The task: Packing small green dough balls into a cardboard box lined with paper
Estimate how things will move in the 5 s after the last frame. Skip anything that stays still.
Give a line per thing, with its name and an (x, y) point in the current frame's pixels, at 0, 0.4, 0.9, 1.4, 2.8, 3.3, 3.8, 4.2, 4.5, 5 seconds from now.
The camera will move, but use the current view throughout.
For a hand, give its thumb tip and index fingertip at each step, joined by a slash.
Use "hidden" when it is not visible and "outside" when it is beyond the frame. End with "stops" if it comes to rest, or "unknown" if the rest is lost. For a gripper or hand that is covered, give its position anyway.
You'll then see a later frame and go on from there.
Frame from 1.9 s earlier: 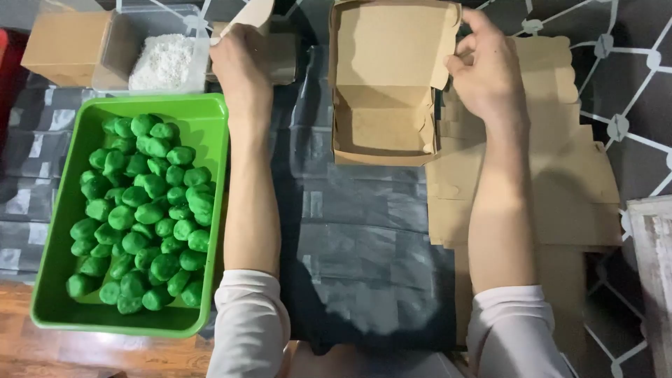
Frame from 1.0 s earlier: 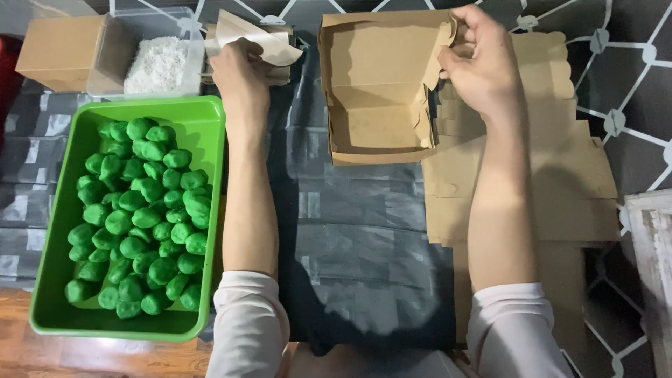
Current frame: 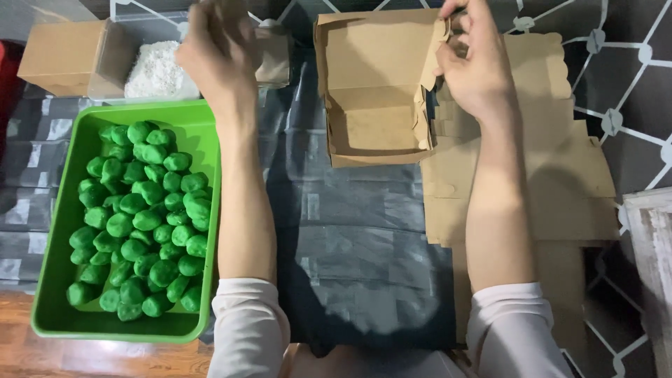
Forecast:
brown paper liner sheet: (244, 21) (396, 9) (400, 25) (401, 33) (406, 35) (383, 111) (386, 122) (385, 119) (387, 124) (377, 128)
brown paper liner sheet: hidden hidden hidden (284, 16) (246, 57) stops
left hand: (223, 15)/(225, 23) (385, 36)/(388, 29) (415, 56)/(387, 48) (223, 26)/(227, 13) (324, 43)/(315, 61) (328, 49)/(330, 30) (339, 84)/(331, 56) (333, 89)/(328, 60) stops
right hand: (448, 48)/(443, 20) (440, 25)/(420, 32) (425, 26)/(428, 17) (437, 21)/outside (446, 18)/(446, 13) (409, 92)/(405, 85) (423, 92)/(399, 87) (424, 93)/(406, 85) (438, 89)/(398, 89) (418, 112)/(406, 122)

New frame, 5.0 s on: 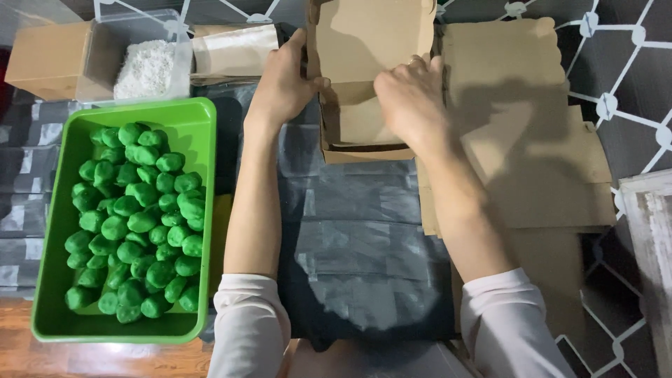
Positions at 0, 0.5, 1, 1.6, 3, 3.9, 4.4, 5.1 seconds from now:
brown paper liner sheet: (370, 121) (376, 99) (369, 116) (360, 121) (379, 118) (374, 121) (369, 115) (369, 123)
left hand: (324, 84)/(313, 55) (319, 80)/(320, 50) (326, 82)/(318, 49) (326, 84)/(315, 57) (323, 82)/(319, 49) (303, 31)/(300, 4) (404, 135)/(406, 128) (349, 67)/(284, 10)
right hand: (409, 102)/(397, 113) (422, 58)/(399, 60) (387, 89)/(386, 97) (387, 101)/(380, 113) (340, 114)/(332, 111) (410, 49)/(432, 11) (409, 49)/outside (425, 56)/(425, 21)

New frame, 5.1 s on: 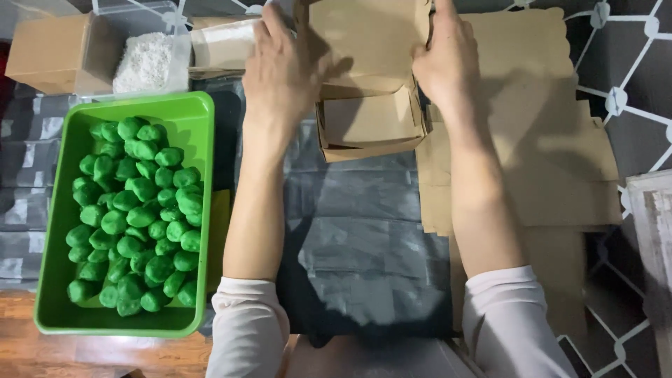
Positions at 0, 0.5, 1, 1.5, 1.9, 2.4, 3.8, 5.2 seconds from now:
left hand: (350, 61)/(282, 2) (307, 71)/(308, 45) (307, 71)/(316, 38) (310, 72)/(314, 41) (311, 72)/(312, 42) (314, 72)/(314, 45) (323, 78)/(317, 52) (322, 79)/(317, 49)
right hand: (428, 49)/(428, 13) (348, 106)/(340, 103) (377, 107)/(347, 112) (344, 125)/(351, 128) (340, 143)/(342, 135) (349, 137)/(350, 134) (338, 138)/(347, 139) (396, 128)/(347, 116)

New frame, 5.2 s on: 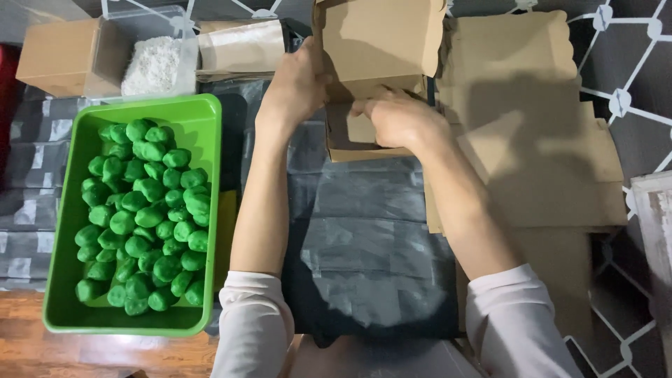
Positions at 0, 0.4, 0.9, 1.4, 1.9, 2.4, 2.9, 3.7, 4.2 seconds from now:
left hand: (326, 80)/(321, 51) (326, 79)/(322, 47) (335, 85)/(310, 75) (328, 106)/(315, 113) (340, 84)/(298, 81) (312, 112)/(325, 100) (327, 119)/(323, 118) (141, 139)/(137, 144) (139, 116)/(148, 116)
right hand: (399, 128)/(350, 117) (359, 141)/(341, 127) (395, 111)/(384, 103) (399, 74)/(400, 66) (437, 84)/(421, 59) (376, 70)/(369, 73) (357, 148)/(344, 130) (410, 59)/(409, 45) (415, 59)/(400, 47)

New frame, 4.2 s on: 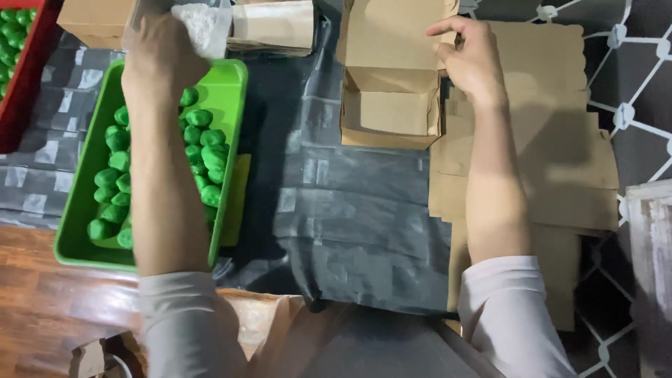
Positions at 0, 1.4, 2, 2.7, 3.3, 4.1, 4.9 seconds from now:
left hand: (176, 67)/(184, 69) (355, 79)/(371, 89) (348, 86)/(368, 92) (359, 103)/(374, 90) (340, 89)/(353, 77) (455, 139)/(411, 137) (390, 134)/(395, 113)
right hand: (440, 47)/(427, 34) (432, 49)/(426, 39) (432, 63)/(419, 43) (435, 62)/(420, 41) (436, 60)/(420, 39) (428, 60)/(418, 41) (426, 63)/(416, 41)

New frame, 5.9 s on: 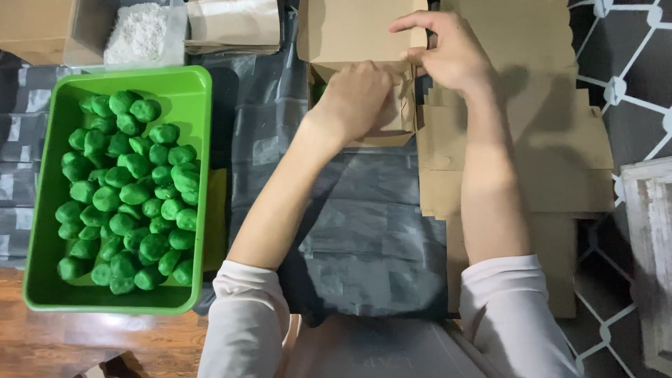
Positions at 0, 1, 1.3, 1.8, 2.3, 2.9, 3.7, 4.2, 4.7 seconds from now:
brown paper liner sheet: (378, 109) (360, 113) stops
green dough ball: (145, 109) (145, 109) (149, 102) (155, 90) (162, 76) (344, 72) (354, 80) (348, 95) (342, 94)
left hand: (374, 93)/(376, 86) (270, 57)/(287, 45) (228, 42)/(226, 22) (124, 111)/(118, 120) (158, 67)/(158, 56) (335, 67)/(337, 59) (319, 48)/(304, 47) (314, 101)/(300, 54) (317, 101)/(305, 39)
right hand: (404, 54)/(389, 31) (411, 48)/(392, 30) (411, 52)/(391, 32) (405, 52)/(389, 32) (409, 57)/(388, 36) (420, 44)/(413, 16) (354, 95)/(345, 70) (356, 101)/(366, 98) (353, 103)/(352, 97)

